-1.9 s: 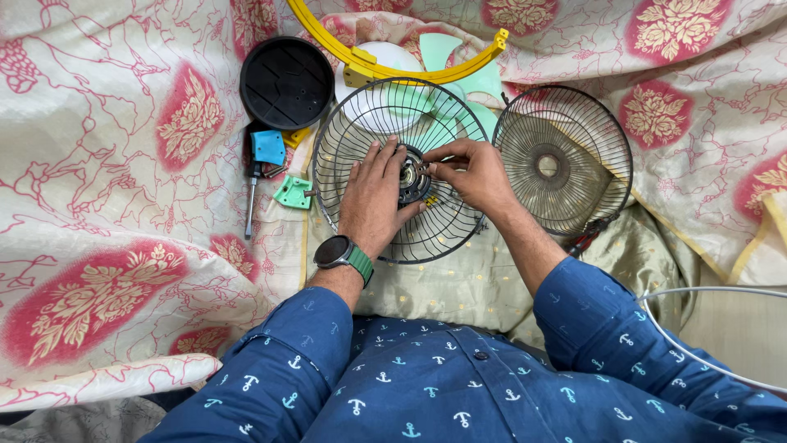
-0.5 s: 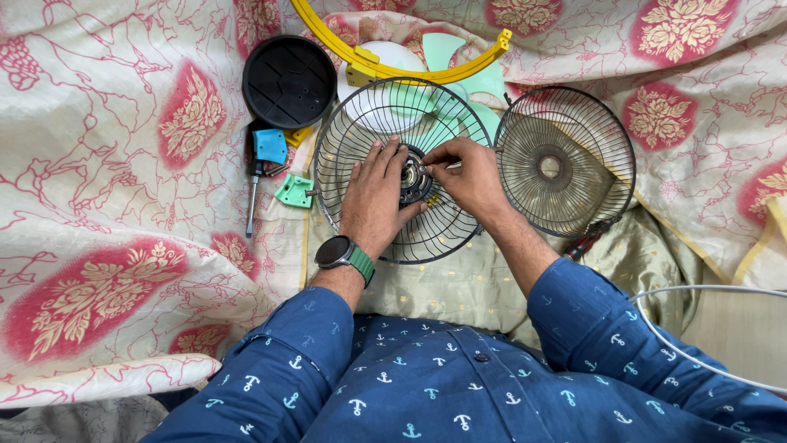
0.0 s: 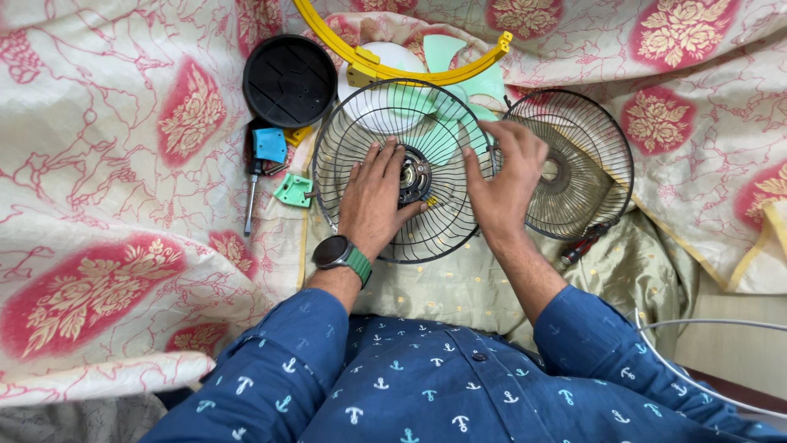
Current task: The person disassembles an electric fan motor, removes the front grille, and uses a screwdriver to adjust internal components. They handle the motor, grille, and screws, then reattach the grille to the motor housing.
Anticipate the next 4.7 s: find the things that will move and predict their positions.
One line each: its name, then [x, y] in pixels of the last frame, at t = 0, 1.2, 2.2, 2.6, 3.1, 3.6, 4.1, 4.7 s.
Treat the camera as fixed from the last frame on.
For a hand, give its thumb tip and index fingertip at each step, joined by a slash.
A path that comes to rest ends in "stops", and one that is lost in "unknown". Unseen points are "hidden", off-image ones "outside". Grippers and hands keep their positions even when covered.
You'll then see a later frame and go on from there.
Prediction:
black wire fan grille with open ring hub: [403, 172] [469, 142] [529, 183] [531, 174] [526, 179] stops
left hand: [425, 209]/[399, 147] [385, 152]/[376, 134] [433, 178]/[429, 167] [436, 181]/[425, 162] [439, 182]/[426, 169] [427, 176]/[429, 164] [437, 185]/[436, 171] [433, 178]/[433, 176]
right hand: [472, 158]/[486, 133] [537, 165]/[520, 160] [599, 204]/[584, 202] [597, 198]/[587, 198] [601, 199]/[625, 195] [587, 181]/[612, 151] [443, 205]/[451, 177] [434, 207]/[442, 187]

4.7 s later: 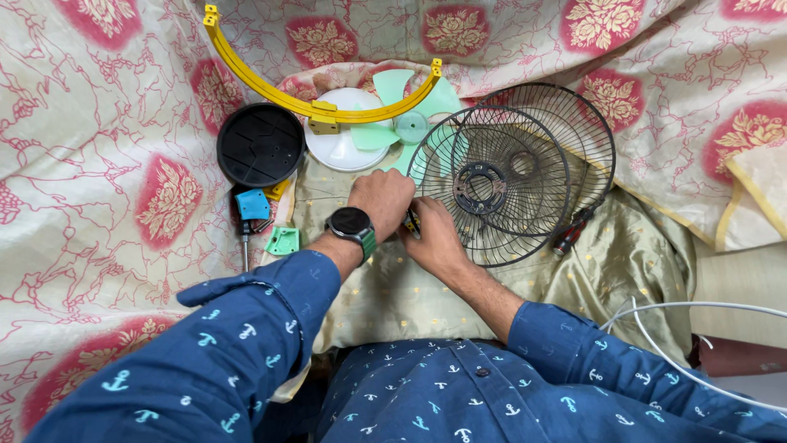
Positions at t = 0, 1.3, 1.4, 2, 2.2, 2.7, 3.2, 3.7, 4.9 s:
left hand: [393, 201]/[394, 199] [389, 212]/[391, 208] [389, 215]/[391, 211] [389, 218]/[388, 208] [393, 222]/[390, 206] [397, 225]/[391, 208] [400, 208]/[392, 195] [407, 200]/[402, 190] [387, 257]/[328, 196]
right hand: [402, 228]/[406, 207] [405, 227]/[406, 209] [405, 227]/[406, 209] [405, 229]/[407, 209] [409, 228]/[407, 210] [411, 226]/[406, 205] [409, 217]/[404, 200] [411, 203]/[408, 201] [397, 257]/[389, 212]

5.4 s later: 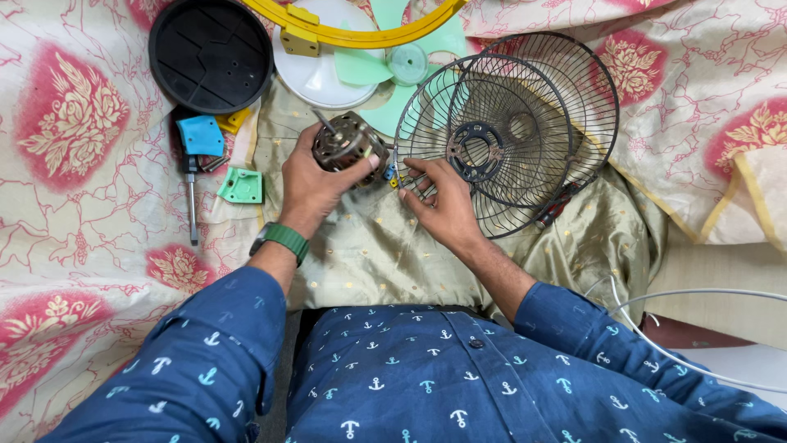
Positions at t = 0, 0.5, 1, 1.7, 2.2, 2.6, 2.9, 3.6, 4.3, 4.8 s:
round metal fan motor: [348, 146] [368, 147] [359, 145] [359, 144] [361, 147] [366, 148] [376, 155] [329, 142] [359, 157] [356, 159]
left hand: [372, 161]/[334, 127] [329, 127]/[382, 140] [318, 130]/[379, 139] [318, 131]/[381, 144] [319, 132]/[383, 148] [325, 132]/[387, 150] [340, 136]/[384, 158] [363, 155]/[298, 116] [373, 188]/[339, 122] [372, 193]/[339, 128]
right hand: [404, 194]/[406, 158] [401, 155]/[400, 127] [394, 159]/[396, 125] [397, 160]/[397, 125] [398, 161]/[399, 126] [401, 154]/[399, 134] [396, 164]/[398, 142] [420, 167]/[413, 152] [427, 174]/[418, 161] [425, 180]/[415, 167]

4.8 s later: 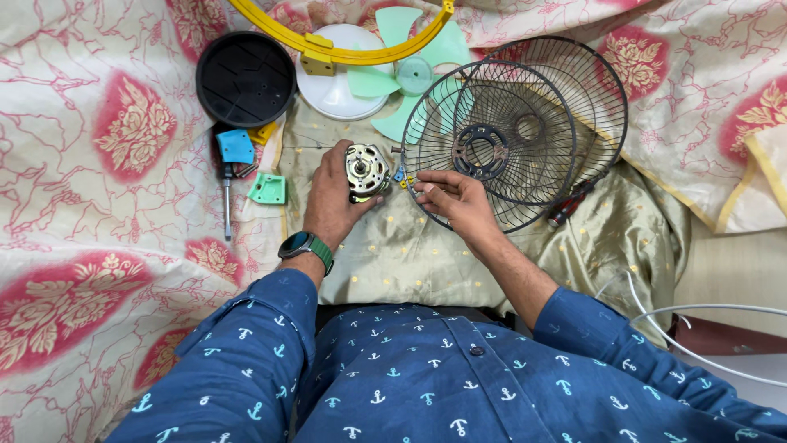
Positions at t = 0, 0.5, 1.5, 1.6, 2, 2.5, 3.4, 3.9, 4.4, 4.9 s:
black wire fan grille with open ring hub: [484, 149] [484, 149] [484, 149] [484, 149] [484, 149] [484, 149] [559, 119] [547, 130] [549, 131] [536, 129]
round metal fan motor: [364, 170] [368, 176] [369, 171] [367, 170] [367, 171] [367, 171] [381, 167] stops
left hand: [379, 201]/[347, 142] [384, 203]/[355, 144] [381, 197]/[354, 137] [380, 195]/[352, 138] [381, 195]/[349, 140] [385, 194]/[351, 137] [392, 189]/[373, 128] [401, 185]/[374, 112] [461, 203]/[477, 189] [465, 193]/[468, 187]
right hand: [429, 188]/[420, 176] [429, 188]/[422, 177] [445, 151]/[428, 180] [436, 163]/[423, 181] [453, 174]/[446, 169] [536, 182]/[588, 165] [580, 195]/[574, 191] [580, 189]/[580, 193] [589, 195]/[580, 197] [544, 220]/[538, 215]

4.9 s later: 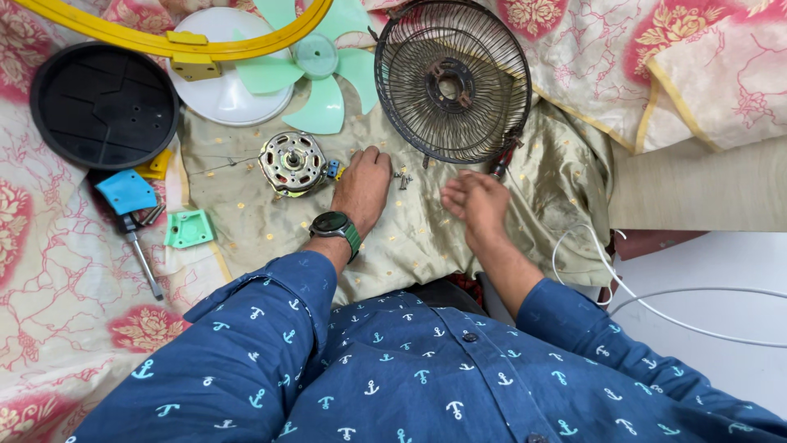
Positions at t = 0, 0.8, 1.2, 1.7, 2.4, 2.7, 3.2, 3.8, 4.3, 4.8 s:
small metal screw: hidden hidden [322, 193] [304, 190] [279, 164] [267, 167] [263, 165] [263, 167] [267, 162] [271, 166]
left hand: [382, 176]/[383, 168] [372, 178]/[365, 175] [322, 192]/[324, 195] [295, 189]/[305, 190] [278, 196]/[208, 155] [285, 200]/[221, 150] stops
right hand: [467, 176]/[460, 173] [391, 188]/[390, 176] [331, 196]/[317, 183] [312, 191]/[305, 182] [288, 166]/[283, 154] [277, 167]/[270, 156] [275, 171]/[268, 160] [275, 172]/[265, 159] [277, 173]/[268, 154] [278, 168]/[271, 160]

